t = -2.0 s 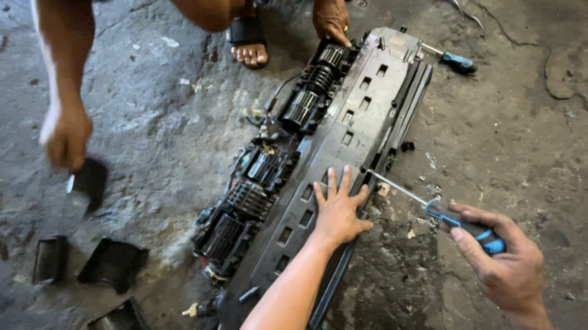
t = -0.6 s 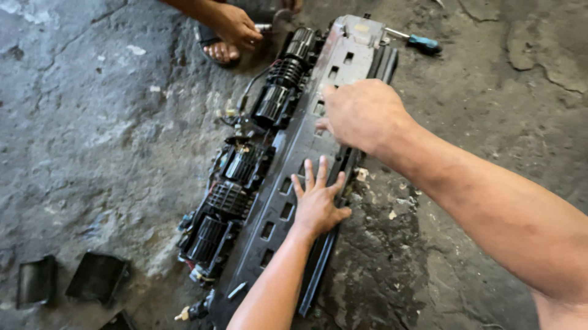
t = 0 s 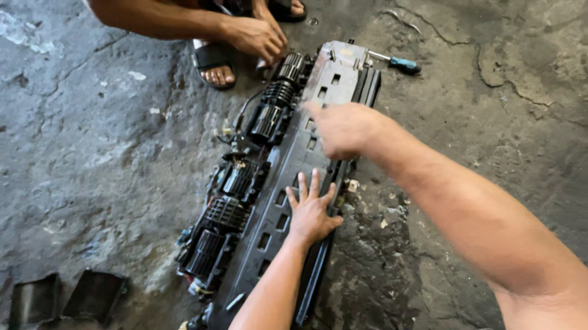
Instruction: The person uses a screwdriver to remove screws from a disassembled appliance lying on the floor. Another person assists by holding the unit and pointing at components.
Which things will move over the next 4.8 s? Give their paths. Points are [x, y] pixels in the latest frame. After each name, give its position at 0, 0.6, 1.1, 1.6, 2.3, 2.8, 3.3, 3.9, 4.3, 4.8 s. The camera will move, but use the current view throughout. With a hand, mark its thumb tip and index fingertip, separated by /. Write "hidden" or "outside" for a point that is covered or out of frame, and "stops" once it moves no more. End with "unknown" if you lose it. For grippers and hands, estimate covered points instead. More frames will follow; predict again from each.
blue and black screwdriver: hidden hidden hidden [313, 135] [306, 143] [298, 138] [293, 133] [298, 127] [326, 123] [336, 115]
left hand: [341, 223]/[333, 185] [340, 221]/[332, 183] [340, 220]/[332, 183] [329, 230]/[321, 197] [324, 232]/[314, 203] [325, 220]/[314, 185] [328, 222]/[314, 183] [325, 223]/[310, 184] [346, 237]/[335, 207] unknown
right hand: [335, 139]/[330, 120] [333, 146]/[322, 127] [322, 140]/[324, 117] [301, 148]/[306, 117] [309, 150]/[283, 116] [293, 139]/[302, 119] [290, 141]/[295, 118] [288, 140]/[297, 118] [312, 134]/[326, 115] [324, 126]/[336, 108]

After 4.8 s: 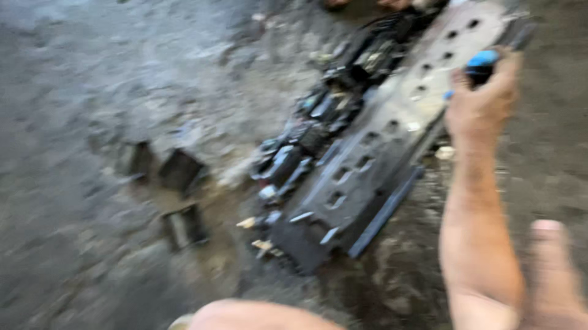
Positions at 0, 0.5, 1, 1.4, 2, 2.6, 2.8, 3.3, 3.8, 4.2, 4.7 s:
blue and black screwdriver: [478, 68] [464, 71] [450, 74] [489, 249] outside [436, 327] outside hidden hidden hidden hidden
right hand: [454, 78]/[483, 59] [433, 85]/[452, 67] [439, 78]/[461, 71] [541, 234]/[523, 229] outside [453, 329]/[459, 324] outside outside outside [586, 296]/outside outside

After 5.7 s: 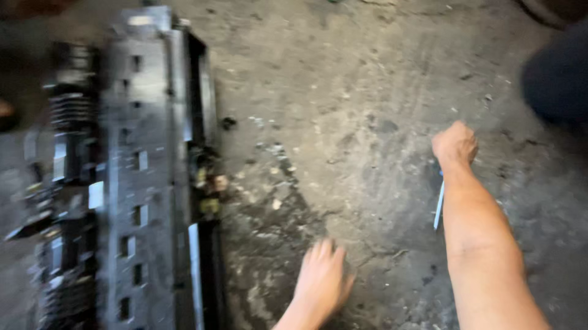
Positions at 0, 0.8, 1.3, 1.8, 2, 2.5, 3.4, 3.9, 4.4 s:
blue and black screwdriver: [442, 188] [460, 173] [473, 161] [340, 244] [366, 232] [181, 207] [224, 217] [231, 206] [223, 148]
left hand: [350, 275]/[337, 244] [369, 249]/[360, 182] [370, 234]/[358, 184] [319, 217]/[329, 223] [293, 191]/[301, 195] [135, 152]/[149, 155] [131, 160]/[148, 171] [149, 151]/[176, 146] [203, 139]/[196, 135]

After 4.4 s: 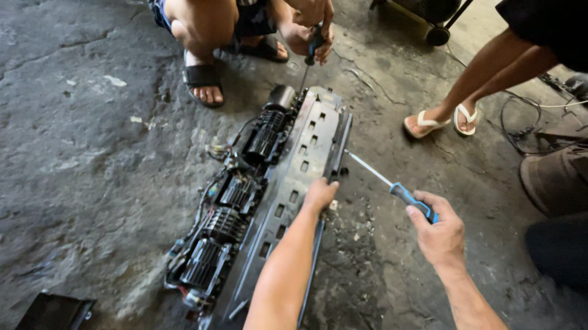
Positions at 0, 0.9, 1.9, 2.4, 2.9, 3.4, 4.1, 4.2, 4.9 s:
blue and black screwdriver: [401, 192] [368, 164] [353, 120] [345, 115] [350, 119] [345, 122] [361, 102] [366, 97] [343, 107]
left hand: [341, 181]/[328, 177] [345, 192]/[338, 182] [346, 187]/[338, 183] [346, 185]/[338, 184] [347, 182]/[337, 180] [342, 191]/[335, 188] [333, 202]/[319, 194] [332, 201]/[318, 191] [326, 205]/[313, 192]
right hand: [411, 209]/[419, 196] [375, 174]/[380, 164] [361, 114]/[351, 106] [351, 112]/[341, 96] [346, 103]/[355, 99] [337, 127]/[352, 112] [350, 98]/[356, 91] [355, 93]/[361, 85] [335, 103]/[338, 101]

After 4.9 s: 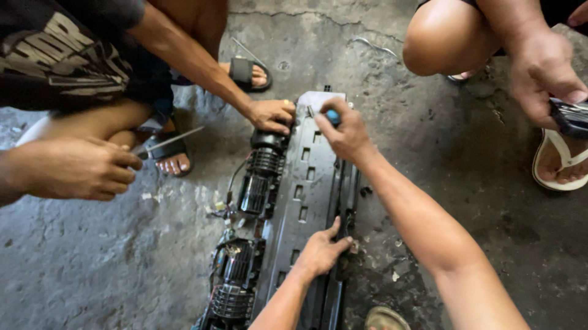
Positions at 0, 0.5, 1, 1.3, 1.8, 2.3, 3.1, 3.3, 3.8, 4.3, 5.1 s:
blue and black screwdriver: [332, 118] [338, 116] [343, 122] [339, 121] [341, 123] [331, 123] [357, 130] [362, 133] [331, 148] [356, 155] [392, 163]
left hand: [349, 242]/[335, 219] [351, 240]/[337, 217] [352, 239]/[338, 218] [350, 241]/[336, 222] [351, 239]/[337, 220] [350, 241]/[336, 221] [347, 243]/[335, 222] [351, 238]/[337, 216] [349, 236]/[336, 222] [360, 198]/[348, 204] [362, 214]/[350, 214]
right hand: [319, 119]/[323, 113] [326, 114]/[331, 115] [333, 119]/[334, 118] [328, 121]/[330, 120] [330, 121]/[331, 120] [320, 132]/[327, 99] [346, 133]/[355, 113] [351, 138]/[362, 118] [329, 149]/[328, 134] [350, 156]/[354, 138] [429, 161]/[426, 165]

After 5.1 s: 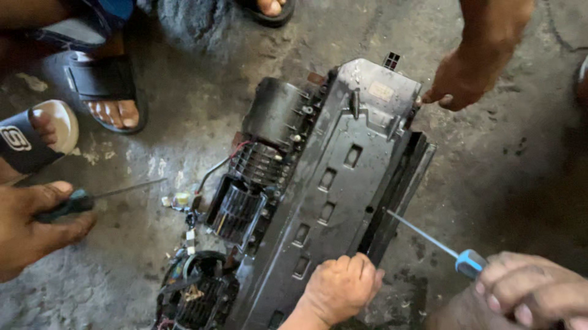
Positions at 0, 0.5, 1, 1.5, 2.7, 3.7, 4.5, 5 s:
blue and black screwdriver: [469, 262] [429, 244] [415, 238] [405, 287] hidden hidden hidden hidden
left hand: [381, 276]/[364, 268] [377, 277]/[362, 269] [380, 275]/[363, 272] [366, 280]/[359, 268] [380, 257]/[364, 252] [374, 253]/[358, 249] stops
right hand: [550, 317]/[534, 310] [511, 307]/[480, 274] [472, 302]/[443, 263] [389, 324]/[385, 291] [396, 263]/[395, 231] [384, 258]/[381, 213] [379, 258]/[377, 219] [371, 247]/[386, 211]

